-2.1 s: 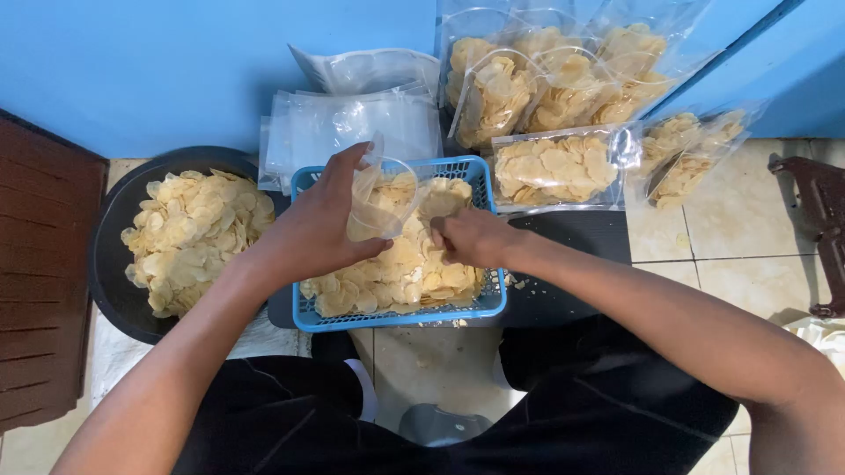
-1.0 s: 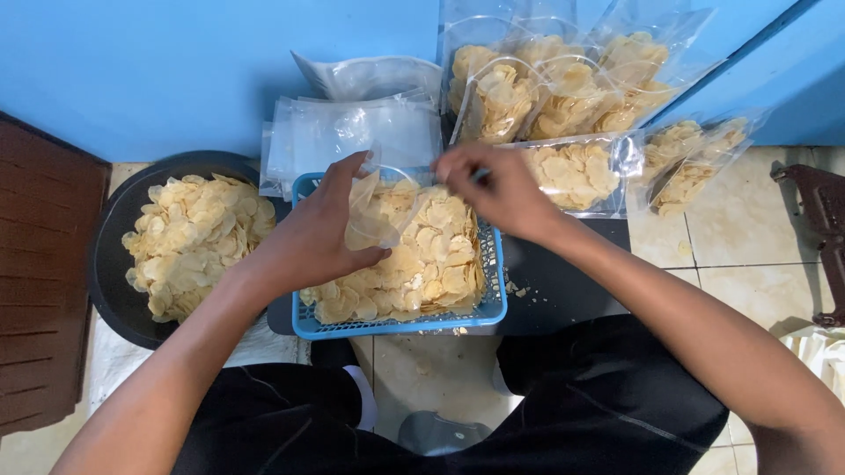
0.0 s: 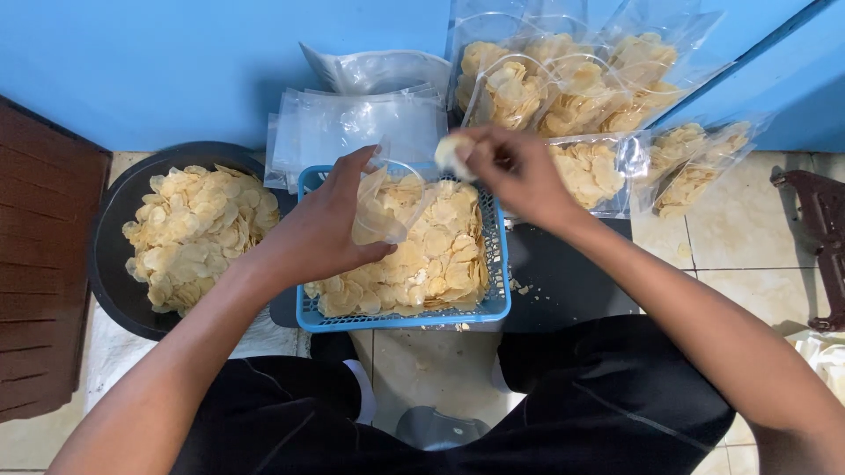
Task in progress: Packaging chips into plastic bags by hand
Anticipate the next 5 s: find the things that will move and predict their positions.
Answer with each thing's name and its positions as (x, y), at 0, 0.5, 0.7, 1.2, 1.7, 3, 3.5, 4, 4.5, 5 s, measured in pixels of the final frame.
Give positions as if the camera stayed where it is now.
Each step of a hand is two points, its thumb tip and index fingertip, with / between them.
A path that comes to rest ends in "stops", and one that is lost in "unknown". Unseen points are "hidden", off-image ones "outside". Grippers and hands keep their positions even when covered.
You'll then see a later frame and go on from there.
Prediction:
clear plastic pouch: (389, 201) (394, 201) (392, 199) (390, 200) (395, 200) (399, 202) (391, 198) (370, 181) (340, 143) (364, 174)
left hand: (388, 247)/(374, 146) (392, 245)/(381, 145) (388, 246)/(378, 144) (388, 248)/(376, 146) (387, 248)/(377, 148) (391, 248)/(384, 148) (388, 246)/(377, 145) (382, 227)/(358, 134) (372, 192)/(314, 106) (388, 216)/(348, 123)
right hand: (461, 151)/(447, 138) (450, 167)/(422, 146) (474, 131)/(450, 130) (458, 229)/(436, 210) (453, 210)/(446, 205) (442, 180)/(423, 162) (436, 223)/(418, 213) (419, 301)/(366, 264) (417, 232)/(409, 223) (477, 206)/(440, 189)

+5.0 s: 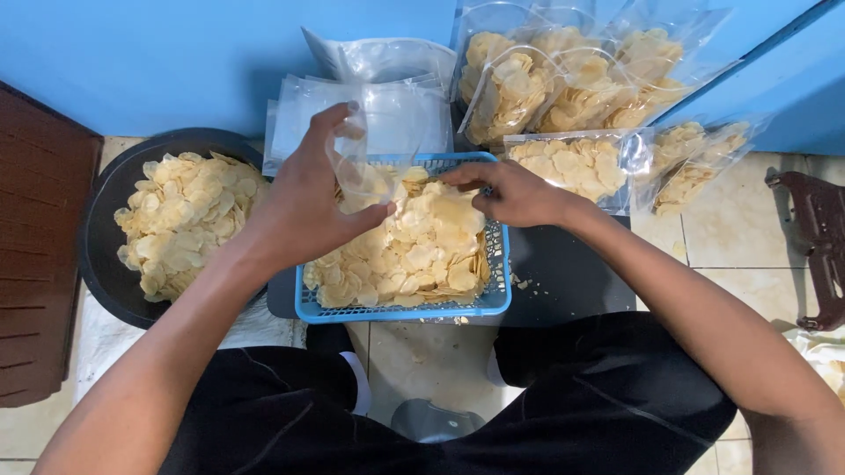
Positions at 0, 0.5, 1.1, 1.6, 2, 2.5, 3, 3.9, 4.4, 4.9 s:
clear plastic pouch: (370, 164) (379, 180) (381, 180) (390, 182) stops
left hand: (393, 206)/(355, 110) (394, 225)/(364, 129) (396, 227)/(368, 134) (398, 231)/(375, 137) (401, 237)/(382, 139) (400, 235)/(375, 140) stops
right hand: (480, 199)/(443, 181) (455, 222)/(449, 204) (447, 226)/(444, 210) (467, 150)/(460, 146) (470, 151)/(444, 126) (462, 233)/(445, 215) (462, 197)/(455, 193) (483, 126)/(463, 136) (462, 243)/(450, 218) (458, 189)/(458, 191)

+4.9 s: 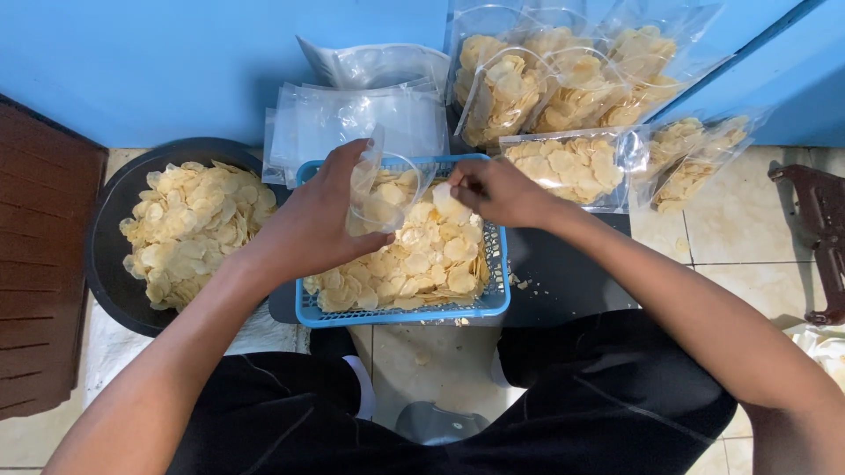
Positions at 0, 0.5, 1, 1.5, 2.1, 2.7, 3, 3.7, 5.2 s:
clear plastic pouch: (385, 190) (389, 193) (390, 191) (388, 189) (340, 137) (355, 151) (370, 175) (374, 184) (355, 157)
pinch of pale chips: (449, 201) (439, 156) (446, 173) hidden hidden hidden hidden hidden hidden
left hand: (393, 239)/(368, 143) (396, 240)/(372, 144) (395, 240)/(373, 145) (396, 238)/(371, 142) (375, 190)/(309, 94) (378, 204)/(334, 117) (389, 227)/(355, 133) (389, 232)/(358, 140) (389, 202)/(351, 145)
right hand: (453, 191)/(454, 193) (457, 158)/(460, 177) (451, 153)/(429, 141) (456, 140)/(430, 138) (426, 251)/(402, 190) (457, 193)/(446, 196) (441, 232)/(436, 219) (448, 182)/(455, 190) (491, 108)/(466, 123)

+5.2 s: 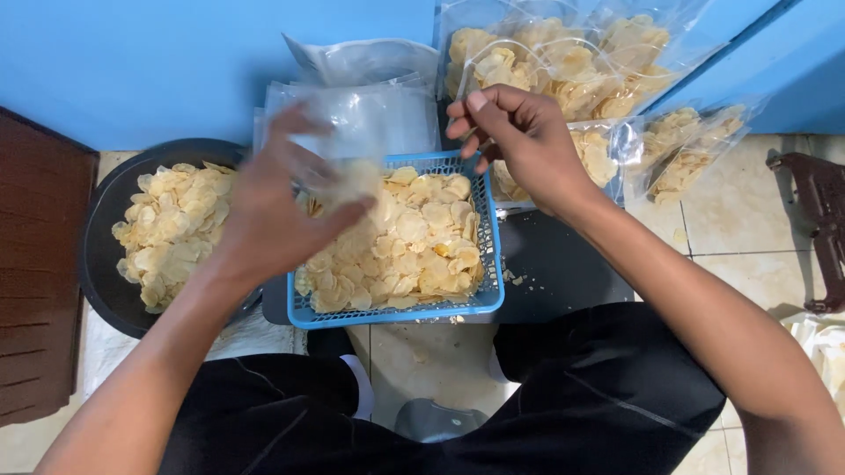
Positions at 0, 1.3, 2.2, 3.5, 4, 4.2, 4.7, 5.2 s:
clear plastic pouch: (337, 156) (356, 174) (368, 188) (347, 176) (360, 179) (368, 190) (376, 194) (364, 186)
pinch of pale chips: hidden (447, 186) (442, 160) hidden hidden hidden hidden hidden
pinch of pale chips: hidden hidden hidden hidden (448, 196) (443, 144) hidden hidden
left hand: (373, 201)/(332, 144) (379, 222)/(337, 135) (385, 240)/(351, 142) (367, 223)/(324, 136) (383, 226)/(345, 137) (386, 242)/(353, 142) (390, 247)/(365, 145) (393, 223)/(352, 146)
right hand: (474, 101)/(450, 117) (445, 189)/(442, 174) (446, 160)/(442, 158) (423, 227)/(408, 212) (452, 193)/(443, 191) (439, 139)/(439, 135) (425, 159)/(399, 123) (462, 215)/(451, 202)

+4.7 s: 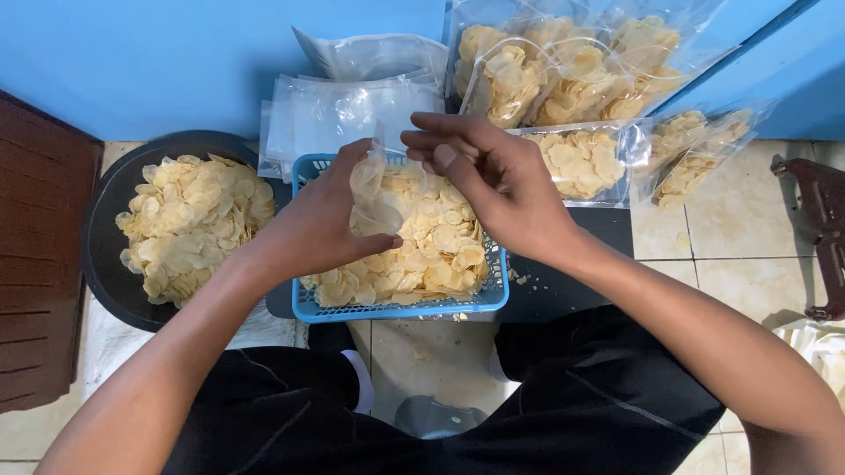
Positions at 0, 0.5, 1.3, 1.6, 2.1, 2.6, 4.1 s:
clear plastic pouch: (387, 190) (376, 182) (376, 178) (384, 185) (392, 187) (375, 176) (367, 169)
pinch of pale chips: hidden hidden (447, 205) (448, 127) hidden hidden hidden
left hand: (399, 244)/(378, 141) (403, 219)/(364, 141) (394, 224)/(361, 141) (400, 236)/(370, 141) (404, 240)/(376, 143) (396, 221)/(358, 133) (387, 214)/(346, 127)
right hand: (442, 155)/(416, 119) (470, 215)/(459, 201) (449, 209)/(440, 199) (461, 121)/(448, 109) (456, 134)/(437, 115) (476, 256)/(447, 232) (466, 203)/(448, 202)

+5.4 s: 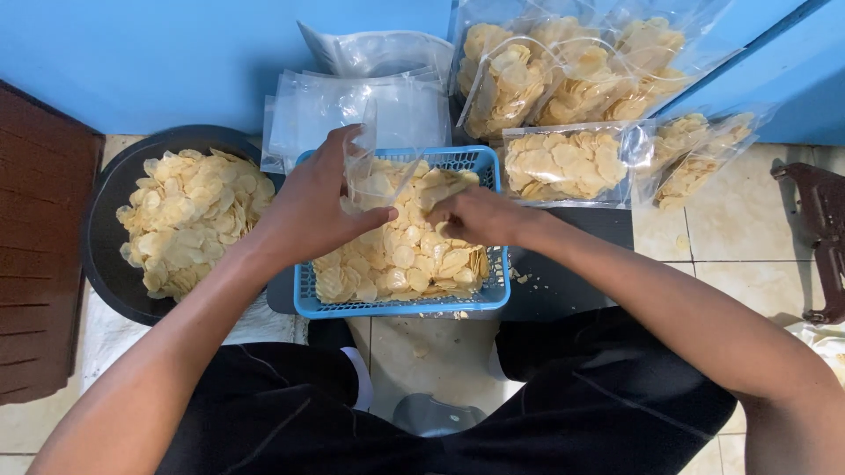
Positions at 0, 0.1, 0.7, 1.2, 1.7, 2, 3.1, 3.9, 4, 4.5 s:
clear plastic pouch: (376, 172) (377, 171) (384, 173) (392, 177) (367, 140) (376, 172) (396, 178) (380, 177) (378, 177) (387, 177)
left hand: (396, 214)/(364, 128) (396, 214)/(363, 128) (397, 217)/(367, 130) (404, 225)/(374, 134) (390, 203)/(341, 99) (393, 220)/(363, 127) (401, 233)/(376, 136) (393, 229)/(364, 130) stops
right hand: (445, 233)/(430, 229) (445, 238)/(439, 235) (468, 121)/(467, 104) (468, 128)/(447, 110) (454, 206)/(468, 209) (439, 223)/(447, 204) (446, 142)/(433, 112) (457, 218)/(450, 211) (463, 210)/(453, 205) (458, 190)/(468, 180)

